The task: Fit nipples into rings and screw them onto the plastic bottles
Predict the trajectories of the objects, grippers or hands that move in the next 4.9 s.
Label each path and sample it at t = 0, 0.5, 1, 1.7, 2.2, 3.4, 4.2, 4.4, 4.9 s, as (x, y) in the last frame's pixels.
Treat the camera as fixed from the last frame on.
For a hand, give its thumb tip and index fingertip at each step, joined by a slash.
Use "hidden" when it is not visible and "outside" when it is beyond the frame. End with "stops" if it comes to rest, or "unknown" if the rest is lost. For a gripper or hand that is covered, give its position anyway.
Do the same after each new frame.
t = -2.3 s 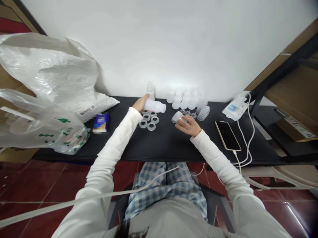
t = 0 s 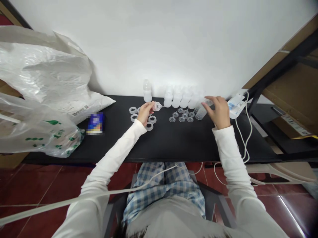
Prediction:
frosted plastic bottle: (148, 95) (148, 95) (148, 95) (148, 95) (148, 95) (172, 107) (153, 104) (157, 105) (169, 104)
clear bottle cap: (147, 84) (147, 84) (147, 84) (147, 84) (147, 84) (184, 109) (217, 99) (204, 104) (206, 104)
white screw ring: (157, 106) (163, 111) (165, 114) (133, 117) (127, 119) (129, 118) stops
white screw ring: (147, 89) (147, 89) (147, 89) (147, 89) (147, 89) (181, 109) (160, 96) (164, 96) (180, 105)
clear silicone nipple: (161, 106) (169, 110) (169, 114) (189, 120) (187, 122) stops
clear silicone nipple: hidden hidden hidden hidden hidden hidden (163, 92) (167, 93) (183, 106)
left hand: (155, 101)/(154, 107) (163, 106)/(160, 109) (164, 104)/(166, 113) (131, 112)/(124, 113) (127, 119)/(124, 116) (170, 110)/(172, 101) (153, 95)/(159, 104) (160, 102)/(160, 102) (171, 110)/(170, 99)
right hand: (200, 106)/(202, 100) (190, 105)/(195, 99) (167, 114)/(169, 115) (188, 121)/(187, 119) (187, 122)/(185, 121) (184, 95)/(178, 104) (206, 96)/(210, 95) (199, 99)/(203, 101) (179, 102)/(179, 106)

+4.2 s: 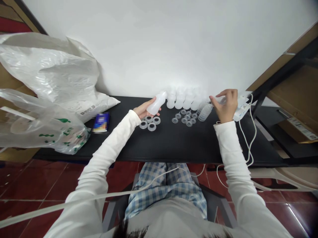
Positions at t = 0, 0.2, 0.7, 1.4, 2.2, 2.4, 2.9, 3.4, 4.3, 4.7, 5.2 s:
frosted plastic bottle: (156, 105) (160, 106) (172, 105) (161, 116) (163, 96) stops
clear bottle cap: (220, 100) (207, 105) stops
white screw ring: (163, 97) (167, 97) (182, 106) (176, 118) (183, 115) (181, 116) (170, 115) (162, 124) (161, 124) (156, 122) (155, 123)
clear silicone nipple: (166, 93) (170, 94) (186, 106) (180, 119) (187, 115) (185, 114) (173, 115) (196, 121) (197, 125) stops
left hand: (157, 96)/(162, 105) (163, 103)/(163, 103) (174, 111)/(173, 100) (165, 103)/(162, 119) (163, 100)/(159, 96) (167, 101)/(166, 99) (168, 107)/(170, 111) (167, 127)/(163, 121) (160, 125)/(162, 119) (156, 123)/(159, 121) unknown
right hand: (209, 97)/(213, 96) (202, 100)/(206, 102) (182, 103)/(182, 107) (179, 120)/(175, 123) (180, 117)/(186, 113) (178, 113)/(185, 113) (171, 111)/(174, 116) (194, 122)/(196, 121) (168, 124)/(168, 124) (168, 124)/(168, 124) (172, 124)/(172, 124)

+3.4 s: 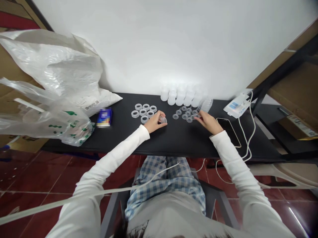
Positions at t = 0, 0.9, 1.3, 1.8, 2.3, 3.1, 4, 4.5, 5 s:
white screw ring: (163, 120) (162, 120) (157, 118) stops
white screw ring: (158, 115) (159, 114) (158, 112) (158, 113) (159, 112) (169, 107) (172, 108) (172, 109) (172, 111)
clear silicone nipple: (175, 116) hidden hidden hidden (176, 116) (175, 111) (173, 108) (173, 108) (172, 110)
left hand: (168, 123)/(164, 117) (161, 121)/(163, 116) (157, 119)/(160, 117) unknown
right hand: (194, 118)/(196, 118) (169, 120)/(169, 120) (169, 120)/(169, 120) (173, 120)/(173, 121) (175, 120)/(174, 119) (177, 111)/(175, 110) (175, 107)/(176, 107) (175, 106)/(174, 108) (172, 108)/(173, 110)

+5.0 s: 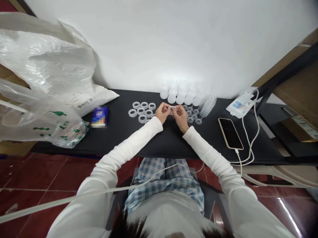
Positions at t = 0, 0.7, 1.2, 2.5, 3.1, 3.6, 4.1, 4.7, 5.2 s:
frosted plastic bottle: (164, 91) (164, 91) (164, 91) (164, 91) (164, 91) (162, 98) (163, 108) (164, 109) (161, 111)
white screw ring: (172, 110) (172, 111) (173, 107) (172, 108) (179, 106) (177, 103) (172, 108) (172, 109) (169, 111)
clear silicone nipple: (172, 110) (172, 110) (173, 109) (173, 107) (183, 105) (181, 103) (177, 108) (176, 110) (174, 112)
left hand: (173, 108)/(170, 108) (173, 108)/(170, 109) (174, 108)/(171, 106) (173, 107)/(169, 105) (166, 90)/(161, 84) (166, 104)/(164, 92) (167, 113)/(167, 101) (168, 115)/(167, 102) (165, 112)/(167, 106)
right hand: (172, 107)/(173, 109) (172, 108)/(174, 110) (174, 107)/(175, 107) (175, 110)/(173, 103) (180, 104)/(183, 104) (180, 104)/(181, 101) (175, 110)/(174, 108) (174, 113)/(173, 109) (173, 115)/(171, 116)

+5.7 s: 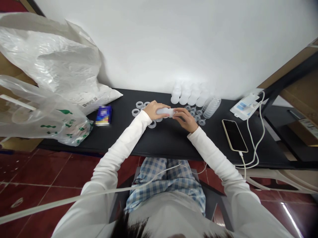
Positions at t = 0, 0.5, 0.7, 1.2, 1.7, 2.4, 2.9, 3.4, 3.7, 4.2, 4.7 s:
frosted plastic bottle: (163, 112) (167, 113) (166, 112) (168, 111) (169, 111) (167, 107) (168, 113) (171, 113) (170, 112) (142, 89) (141, 90)
clear bottle cap: (217, 101) (217, 101) (217, 101) (217, 101) (217, 101) (204, 103) (182, 113) (183, 113) (182, 113) (139, 78) (138, 78)
white screw ring: (172, 113) (175, 114) (174, 112) (175, 111) (176, 110) (174, 106) (176, 113) (179, 113) (177, 113) (140, 82) (139, 83)
clear silicone nipple: (176, 113) (179, 115) (178, 113) (180, 112) (181, 111) (178, 106) (180, 113) (162, 98) (153, 91) (139, 79) (138, 79)
left hand: (169, 115)/(170, 108) (172, 120)/(173, 106) (170, 120)/(172, 104) (172, 115)/(172, 105) (173, 114)/(172, 104) (171, 111)/(169, 101) (173, 119)/(174, 110) (176, 118)/(175, 108) (176, 117)/(174, 107) (146, 86)/(137, 82) unknown
right hand: (174, 118)/(172, 116) (177, 112)/(177, 105) (172, 119)/(172, 109) (173, 115)/(174, 107) (176, 112)/(178, 105) (197, 101)/(202, 96) (176, 116)/(177, 111) (182, 104)/(183, 113) (179, 107)/(179, 110) (180, 111)/(180, 112) (181, 114)/(181, 112)

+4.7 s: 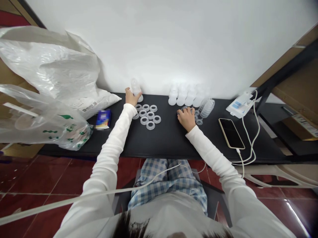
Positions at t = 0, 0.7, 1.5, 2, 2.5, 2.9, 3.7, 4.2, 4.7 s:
white screw ring: (157, 119) (169, 111) (172, 112) (173, 113) (171, 114) (173, 112) (172, 114) (172, 112) (180, 108)
clear silicone nipple: (179, 113) (179, 109) (174, 111) (174, 112) (172, 114) (173, 111) (172, 113) (173, 111) (184, 108)
right hand: (179, 115)/(178, 113) (179, 107)/(178, 105) (175, 110)/(176, 110) (174, 111)/(176, 108) (172, 112)/(174, 113) (174, 110)/(175, 110) (172, 112)/(175, 112) (175, 111)/(175, 107) (182, 106)/(184, 108)

